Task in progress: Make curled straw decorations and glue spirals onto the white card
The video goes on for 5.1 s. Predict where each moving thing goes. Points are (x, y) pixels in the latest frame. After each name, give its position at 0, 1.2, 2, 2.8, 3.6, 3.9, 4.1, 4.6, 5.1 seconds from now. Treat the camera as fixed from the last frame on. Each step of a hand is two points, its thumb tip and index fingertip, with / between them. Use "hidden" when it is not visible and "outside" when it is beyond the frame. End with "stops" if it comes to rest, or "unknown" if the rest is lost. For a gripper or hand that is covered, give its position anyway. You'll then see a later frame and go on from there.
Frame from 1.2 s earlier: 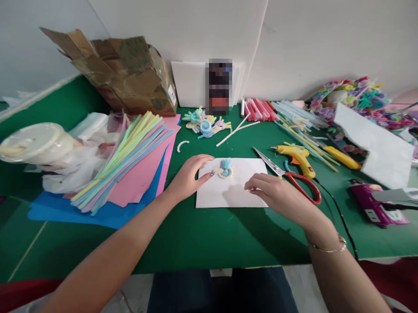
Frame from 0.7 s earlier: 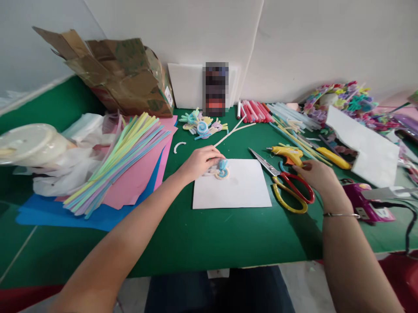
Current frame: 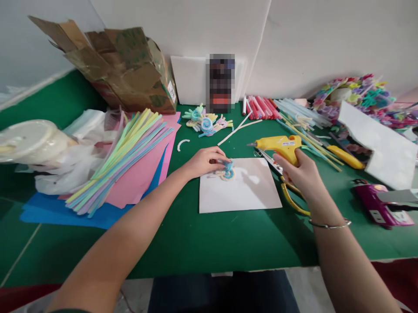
yellow hot glue gun: (283, 146) (260, 162) (261, 163) (261, 163) (261, 164) (262, 164) (262, 164) (262, 164) (265, 163)
right hand: (275, 158)/(285, 162) (255, 173)/(272, 179) (256, 174)/(272, 180) (255, 175)/(271, 180) (257, 176)/(271, 182) (258, 177)/(271, 181) (257, 177)/(271, 180) (259, 176)/(271, 183) (260, 179)/(274, 181)

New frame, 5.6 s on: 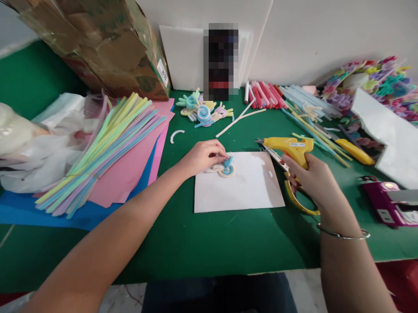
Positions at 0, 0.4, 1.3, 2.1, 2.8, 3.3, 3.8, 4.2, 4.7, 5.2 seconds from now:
yellow hot glue gun: (293, 148) (308, 149) (309, 154) stops
left hand: (229, 159)/(229, 161) (228, 161)/(228, 161) (226, 160)/(228, 159) (225, 161)/(227, 158) (218, 158)/(221, 160) (221, 163)/(224, 164) stops
right hand: (282, 157)/(292, 165) (304, 152)/(313, 164) (269, 157)/(255, 149) (313, 128)/(311, 114) (242, 162)/(228, 165) (239, 164)/(227, 166) (246, 160)/(232, 161) (240, 163)/(227, 162) stops

